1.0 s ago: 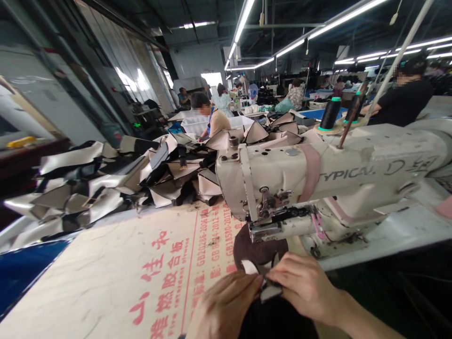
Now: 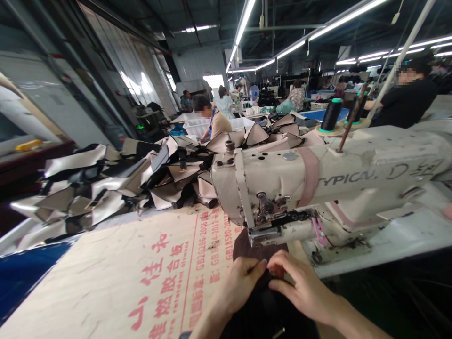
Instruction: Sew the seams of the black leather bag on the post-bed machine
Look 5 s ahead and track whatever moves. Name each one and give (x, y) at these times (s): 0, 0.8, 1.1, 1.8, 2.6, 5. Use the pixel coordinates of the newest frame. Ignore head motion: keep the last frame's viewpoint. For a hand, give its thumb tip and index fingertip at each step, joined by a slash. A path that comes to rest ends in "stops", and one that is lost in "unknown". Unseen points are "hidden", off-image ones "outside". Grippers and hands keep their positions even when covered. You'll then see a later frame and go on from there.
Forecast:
black leather bag with buckle strap: (267, 311) (274, 321) (274, 315) (256, 323) (216, 311) (190, 259)
left hand: (268, 262)/(258, 286) (246, 290)/(264, 271) (254, 278)/(263, 278) (244, 278)/(250, 286) (208, 297)/(223, 299) unknown
right hand: (272, 283)/(271, 276) (274, 271)/(271, 272) (272, 275)/(266, 276) (263, 269)/(263, 276) (240, 282)/(237, 291) (251, 239)/(245, 245)

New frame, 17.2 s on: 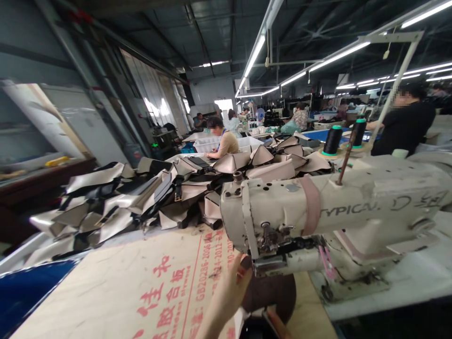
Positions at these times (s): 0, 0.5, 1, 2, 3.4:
left hand: (248, 271)/(250, 265) (234, 253)/(236, 243) outside/(248, 311) (267, 299)/(256, 325) (253, 330)/(263, 308)

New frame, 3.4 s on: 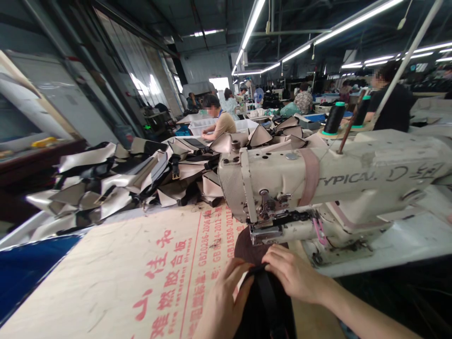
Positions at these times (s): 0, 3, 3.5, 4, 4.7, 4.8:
black leather bag with buckle strap: (265, 306) (204, 252) (199, 250) (199, 257) stops
left hand: (247, 284)/(256, 267) (235, 231)/(244, 241) unknown
right hand: (269, 268)/(265, 274) (251, 239)/(244, 241) (251, 236)/(244, 237) (251, 236)/(245, 241) (371, 228)/(373, 214) (390, 232)/(390, 214)

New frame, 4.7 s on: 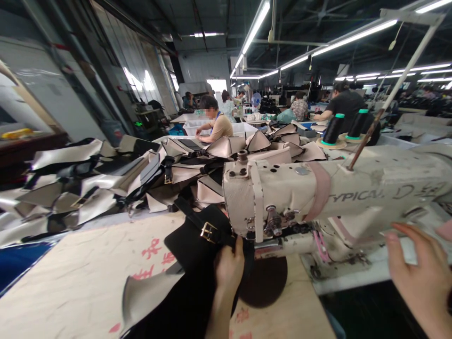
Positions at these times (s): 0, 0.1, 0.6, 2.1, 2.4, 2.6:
left hand: (238, 242)/(241, 256) (238, 241)/(242, 256) (240, 241)/(242, 260) (239, 236)/(241, 252) (237, 236)/(241, 247) (237, 236)/(240, 243)
right hand: (377, 245)/(378, 230) (394, 249)/(394, 231) (399, 249)/(395, 231) (253, 249)/(252, 268) (253, 248)/(254, 269) (269, 253)/(261, 265)

